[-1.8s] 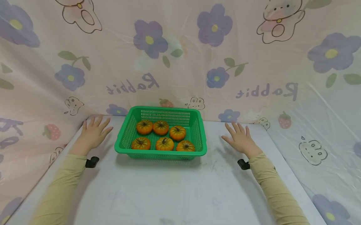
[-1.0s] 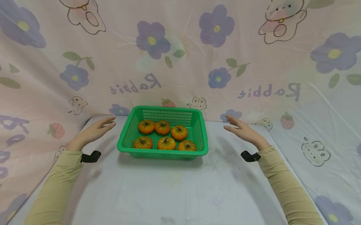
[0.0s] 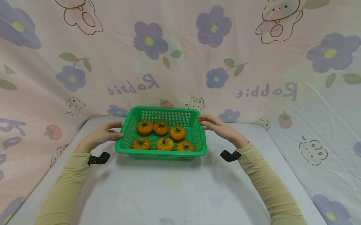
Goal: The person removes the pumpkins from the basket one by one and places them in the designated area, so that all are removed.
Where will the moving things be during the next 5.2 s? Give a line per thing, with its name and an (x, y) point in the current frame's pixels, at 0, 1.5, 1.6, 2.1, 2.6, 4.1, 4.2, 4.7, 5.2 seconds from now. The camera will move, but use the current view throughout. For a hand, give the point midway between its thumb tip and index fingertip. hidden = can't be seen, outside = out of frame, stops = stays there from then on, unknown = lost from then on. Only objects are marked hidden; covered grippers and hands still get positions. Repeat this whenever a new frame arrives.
small orange pumpkin: (186, 147) (186, 147) (186, 147) (186, 147) (186, 147) (183, 139) (183, 137) (196, 123) (209, 119)
right hand: (202, 121) (179, 132) (179, 133) (180, 136) (181, 137) (182, 134) (184, 131) (200, 117) (213, 114)

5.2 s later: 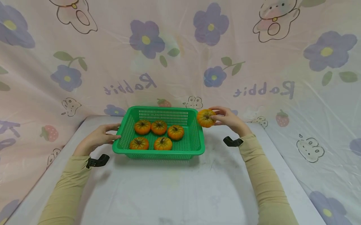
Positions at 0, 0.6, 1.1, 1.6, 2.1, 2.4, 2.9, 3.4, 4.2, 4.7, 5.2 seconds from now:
small orange pumpkin: (206, 118) (215, 122) (214, 129) (210, 131) stops
right hand: (211, 113) (221, 118) (221, 125) (216, 127) (215, 126) (215, 127) (219, 126) (223, 116) (204, 108) (191, 109) (182, 114)

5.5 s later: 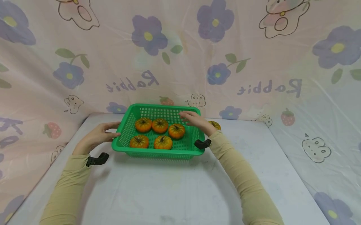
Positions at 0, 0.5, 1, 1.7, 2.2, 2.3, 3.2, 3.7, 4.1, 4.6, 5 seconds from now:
small orange pumpkin: (177, 131) (177, 131) (177, 131) (176, 133) (176, 134) (176, 133) (175, 135) (176, 135) (177, 131) (190, 120) (208, 118)
right hand: (181, 113) (177, 117) (176, 126) (177, 132) (177, 132) (177, 132) (176, 134) (176, 134) (177, 130) (190, 120) (210, 117)

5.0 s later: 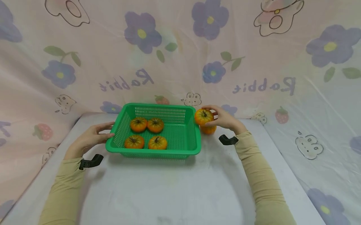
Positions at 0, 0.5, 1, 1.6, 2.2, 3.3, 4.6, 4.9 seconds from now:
small orange pumpkin: (204, 117) (221, 125) (228, 130) (230, 132) (228, 131) (224, 128) hidden (224, 127)
right hand: (206, 116) (223, 124) (229, 130) (232, 131) (229, 130) (229, 127) (205, 116) (189, 120)

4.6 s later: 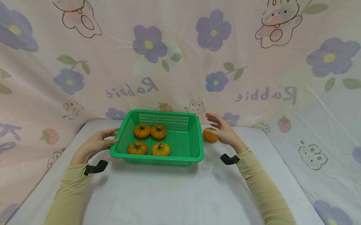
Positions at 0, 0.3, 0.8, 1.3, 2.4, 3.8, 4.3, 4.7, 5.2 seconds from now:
right hand: (208, 123) (192, 126) (177, 130) (170, 135) (164, 144) (165, 148) stops

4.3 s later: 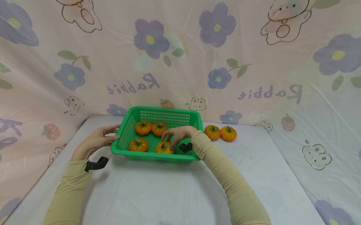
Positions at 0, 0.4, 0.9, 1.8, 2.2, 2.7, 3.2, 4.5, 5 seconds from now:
small orange pumpkin: (164, 148) (165, 149) (165, 148) (165, 148) (165, 148) (167, 144) (176, 133) (230, 127) (245, 132)
right hand: (166, 146) (167, 147) (167, 146) (166, 146) (166, 146) (168, 141) (179, 128) (236, 124) (252, 130)

